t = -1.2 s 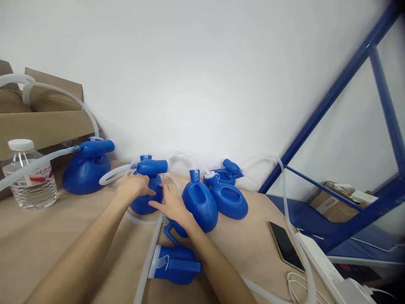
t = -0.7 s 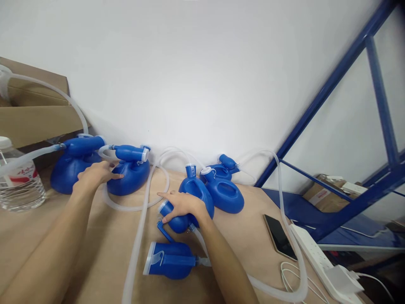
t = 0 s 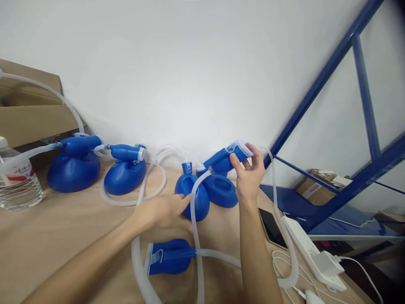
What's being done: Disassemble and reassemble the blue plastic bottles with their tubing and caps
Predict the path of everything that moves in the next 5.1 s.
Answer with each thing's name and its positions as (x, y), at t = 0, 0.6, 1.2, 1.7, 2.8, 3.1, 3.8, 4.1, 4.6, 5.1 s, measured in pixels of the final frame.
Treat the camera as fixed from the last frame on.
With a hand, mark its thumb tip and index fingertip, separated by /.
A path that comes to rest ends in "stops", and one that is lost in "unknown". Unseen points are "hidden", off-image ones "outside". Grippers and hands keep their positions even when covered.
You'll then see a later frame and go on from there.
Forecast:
narrow blue cup with handle: (227, 160) (181, 177) (176, 188) (179, 200) (180, 191) (179, 191) (178, 185) (185, 176) (190, 183) (185, 186)
small translucent cap: (244, 149) (204, 174) (197, 195) (202, 204) (203, 195) (202, 196) (202, 187) (204, 180) (211, 188) (226, 180)
long translucent corrugated tube: (137, 258) (145, 249) (135, 244) (129, 250) (131, 247) (130, 247) (130, 246) (131, 246) (163, 235) (151, 236)
right hand: (226, 154)/(240, 145) (195, 184)/(194, 168) (180, 202)/(188, 197) (183, 217)/(193, 208) (190, 194)/(185, 186) (191, 194)/(182, 187) (187, 201)/(196, 162) (183, 191)/(202, 171) (200, 198)/(200, 171) (225, 181)/(215, 170)

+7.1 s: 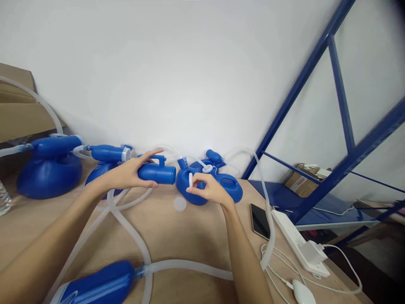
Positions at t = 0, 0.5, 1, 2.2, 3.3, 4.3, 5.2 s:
narrow blue cup with handle: (156, 173) (174, 179) (186, 177) (191, 180) (190, 211) (212, 224) (213, 220)
wide blue cup with handle: (101, 285) (101, 285) (101, 285) (101, 285) (101, 285) (101, 285) (182, 192)
wide translucent cap: (59, 294) (59, 294) (59, 294) (59, 294) (59, 294) (59, 294) (173, 173)
white plastic ring: (190, 181) hidden hidden hidden hidden (166, 200) (166, 200)
long translucent corrugated tube: (81, 241) (139, 222) (96, 232) (143, 228) (84, 265) (84, 270) outside
long translucent corrugated tube: (266, 260) (266, 260) (266, 260) (266, 260) (266, 260) (266, 260) (273, 295)
left hand: (159, 184)/(162, 151) (166, 190)/(165, 146) (168, 174)/(167, 176) (165, 170)/(169, 168) (169, 193)/(168, 194) (111, 215)/(112, 209) (39, 194)/(61, 175)
right hand: (183, 190)/(189, 190) (173, 186)/(178, 166) (185, 185)/(189, 164) (184, 182)/(187, 169) (187, 205)/(183, 194) (214, 205)/(209, 202) (190, 210)/(190, 203)

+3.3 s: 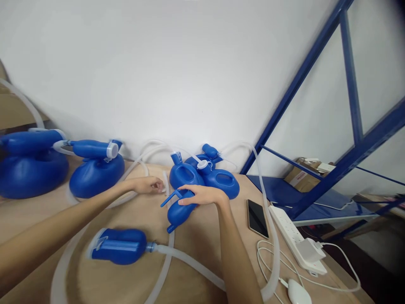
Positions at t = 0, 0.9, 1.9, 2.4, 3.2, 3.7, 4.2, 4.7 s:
narrow blue cup with handle: (180, 210) (204, 224) (206, 220) stops
wide blue cup with handle: (121, 246) (121, 246) (172, 189) (119, 243) (165, 236) stops
blue oval bottle with handle: (223, 182) (223, 182) (223, 182) (223, 182) (218, 190) (220, 194) (218, 195) (217, 196)
wide translucent cap: (95, 243) (95, 243) (168, 167) (107, 234) stops
long translucent corrugated tube: (61, 270) (62, 275) outside outside (90, 212) stops
long translucent corrugated tube: (269, 290) (269, 290) (265, 301) (262, 292) (236, 272) stops
left hand: (161, 190)/(160, 191) (96, 215)/(98, 208) outside/(26, 175) unknown
right hand: (175, 204)/(174, 192) (207, 203)/(203, 200) (178, 210)/(180, 202) (150, 242)/(150, 223) (208, 172)/(209, 173) (209, 175)/(208, 177) (210, 177)/(209, 175) (206, 180)/(210, 173)

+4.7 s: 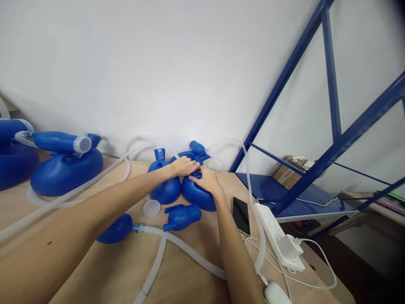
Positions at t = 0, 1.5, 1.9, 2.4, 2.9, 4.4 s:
narrow blue cup with handle: (183, 217) (183, 217) (183, 217) (183, 217) (183, 217) (192, 163)
white plastic ring: hidden (184, 165) (186, 166) (168, 163) (142, 196) (142, 196)
left hand: (195, 168)/(195, 167) (186, 157)/(184, 158) (192, 169)/(181, 171) (174, 171)/(161, 168) unknown
right hand: (190, 176)/(195, 169) (188, 179)/(196, 172) (188, 181)/(195, 173) (189, 183)/(194, 174) (195, 185)/(197, 174) (205, 186)/(204, 164)

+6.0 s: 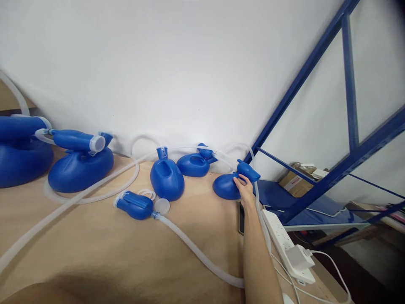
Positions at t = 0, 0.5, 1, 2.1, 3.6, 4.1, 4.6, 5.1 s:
narrow blue cup with handle: (248, 171) (245, 170) (245, 170) (240, 169) stops
wide blue cup with handle: (136, 205) (136, 205) (136, 205) (135, 203) (157, 178) (158, 190) (159, 193) (160, 189)
wide translucent cap: (119, 199) (119, 199) (119, 199) (119, 200) (126, 162) (125, 167) (125, 173) (125, 180)
white cap with tube hole: hidden hidden hidden (203, 201) hidden (192, 201) stops
long translucent corrugated tube: (44, 224) hidden hidden (16, 245) (3, 236) stops
long translucent corrugated tube: (233, 280) (233, 280) (233, 280) (234, 290) (244, 268) (248, 296) (248, 294) (252, 298)
right hand: (234, 177)/(239, 175) (235, 174)/(238, 173) (230, 167)/(237, 159) (207, 218)/(206, 210) (162, 191)/(160, 186) (140, 207)/(173, 163) (140, 209)/(161, 175) (144, 201)/(166, 171)

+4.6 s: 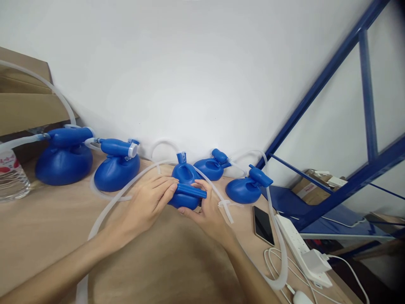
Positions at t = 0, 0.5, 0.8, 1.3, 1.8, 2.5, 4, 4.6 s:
wide blue cup with handle: (187, 195) (187, 192) (185, 192) (199, 185) (200, 190) (201, 190) (181, 179) (170, 207)
wide translucent cap: (167, 178) (168, 184) (165, 183) (167, 197) (167, 212) (167, 212) (167, 212) hidden
wide white plastic ring: hidden hidden hidden (181, 179) (184, 189) (168, 200) (160, 210) hidden
long translucent corrugated tube: (277, 285) (281, 287) (284, 288) (297, 293) (311, 298) (309, 296) (276, 260) (280, 277)
left hand: (176, 186)/(182, 187) (178, 182)/(179, 170) (170, 179)/(174, 174) (174, 179)/(173, 181) (175, 190)/(174, 193) (178, 205)/(170, 208) (170, 173)/(168, 162) (171, 220)/(181, 192)
right hand: (180, 208)/(193, 180) (183, 202)/(196, 177) (182, 201)/(196, 179) (202, 192)/(212, 172) (204, 194)/(212, 172) (204, 200)/(211, 171) (200, 194)/(197, 184) (187, 221)/(183, 214)

